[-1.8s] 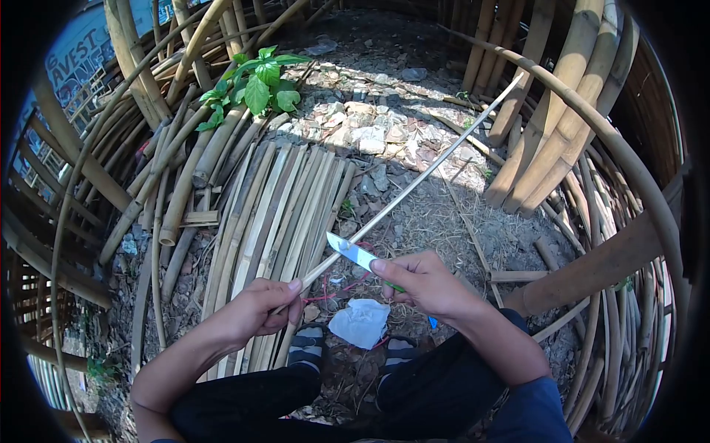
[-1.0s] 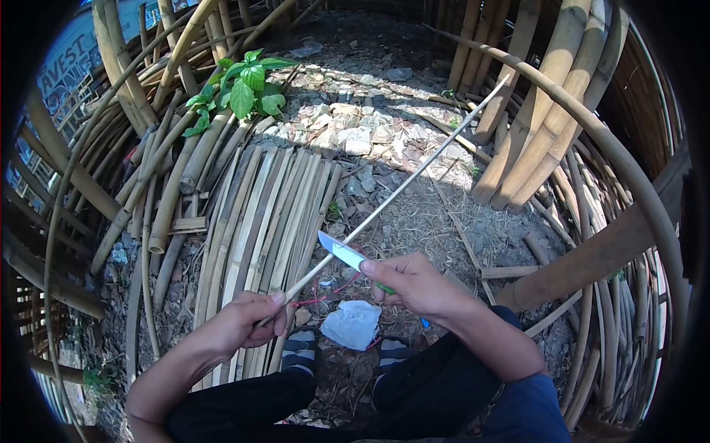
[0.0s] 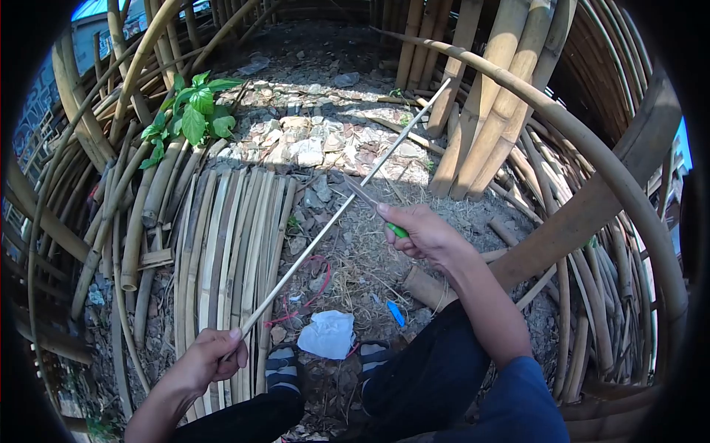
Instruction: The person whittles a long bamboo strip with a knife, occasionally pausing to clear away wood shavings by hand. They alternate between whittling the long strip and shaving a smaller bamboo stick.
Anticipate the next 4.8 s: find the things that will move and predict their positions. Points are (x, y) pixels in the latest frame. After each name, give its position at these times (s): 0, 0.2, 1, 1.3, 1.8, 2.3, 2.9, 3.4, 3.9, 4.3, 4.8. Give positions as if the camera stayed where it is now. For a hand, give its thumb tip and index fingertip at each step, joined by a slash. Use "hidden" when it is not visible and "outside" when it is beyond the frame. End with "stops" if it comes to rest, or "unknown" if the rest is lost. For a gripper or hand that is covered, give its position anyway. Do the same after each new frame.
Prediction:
long flat bamboo strip: (345, 205) (349, 207) (355, 212) (350, 208) (350, 217) (351, 220) (345, 225) (347, 227) (338, 225) (345, 222) (344, 220)
knife with green handle: (379, 209) (426, 176) (428, 171) (397, 200) (338, 269) (334, 277) (327, 286) (333, 274) (354, 242) (398, 199) (454, 182)
left hand: (237, 324)/(243, 365) (236, 330)/(241, 370) (238, 335)/(242, 374) (237, 333)/(241, 372) (244, 330)/(247, 366) (246, 331)/(248, 362) (252, 332)/(248, 355) (256, 332)/(255, 351) (251, 330)/(246, 351) (246, 336)/(242, 357) (249, 330)/(248, 345)
right hand: (376, 204)/(391, 242) (419, 172)/(424, 202) (423, 167)/(430, 199) (403, 188)/(415, 220) (341, 256)/(363, 292) (337, 264)/(358, 300) (327, 280)/(352, 316) (336, 264)/(354, 300) (352, 236)/(367, 272) (394, 196)/(403, 231) (457, 174)/(442, 194)

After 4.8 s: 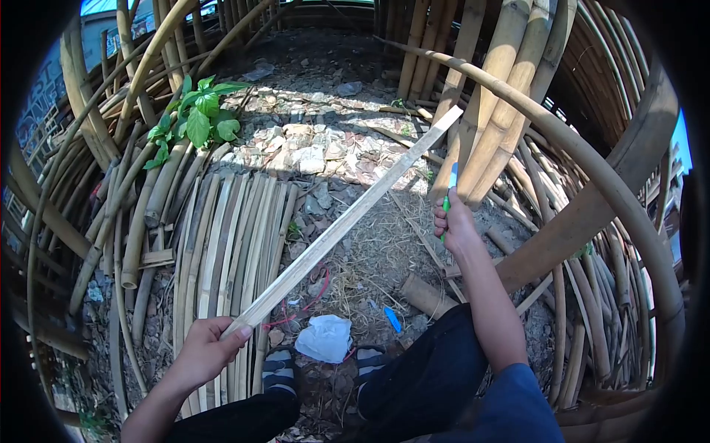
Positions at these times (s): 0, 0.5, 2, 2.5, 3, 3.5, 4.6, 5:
long flat bamboo strip: (344, 224) (166, 303) (226, 216) (216, 212) (224, 211) (272, 199) (330, 227) (336, 219)
knife with green handle: (450, 190) (351, 244) (302, 218) (355, 180) (445, 163) (465, 177) (435, 187) (306, 283)
left hand: (249, 326)/(248, 341) (217, 302)/(205, 307) (278, 235)/(288, 237) (227, 212)/(243, 215) (147, 206)/(160, 205) (144, 218)/(156, 216) (285, 274)/(283, 297) (286, 271)/(289, 291)
right hand: (453, 182)/(439, 201) (343, 266)/(344, 235) (291, 243)/(315, 235) (332, 197)/(346, 204) (432, 163)/(442, 181) (450, 157)/(432, 166) (435, 173)/(421, 191) (308, 281)/(323, 311)

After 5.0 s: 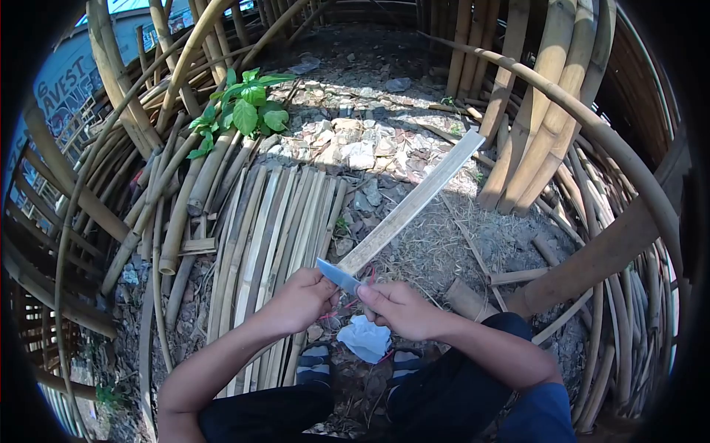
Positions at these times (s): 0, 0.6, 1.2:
long flat bamboo strip: (394, 223) (392, 218) (377, 235)
knife with green handle: (358, 288) (365, 281) (410, 249)
left hand: (337, 273)/(339, 294) (331, 271)/(329, 302) (310, 286)/(306, 319)
right hand: (362, 287)/(373, 317) (368, 278)/(378, 307) (416, 246)/(420, 280)

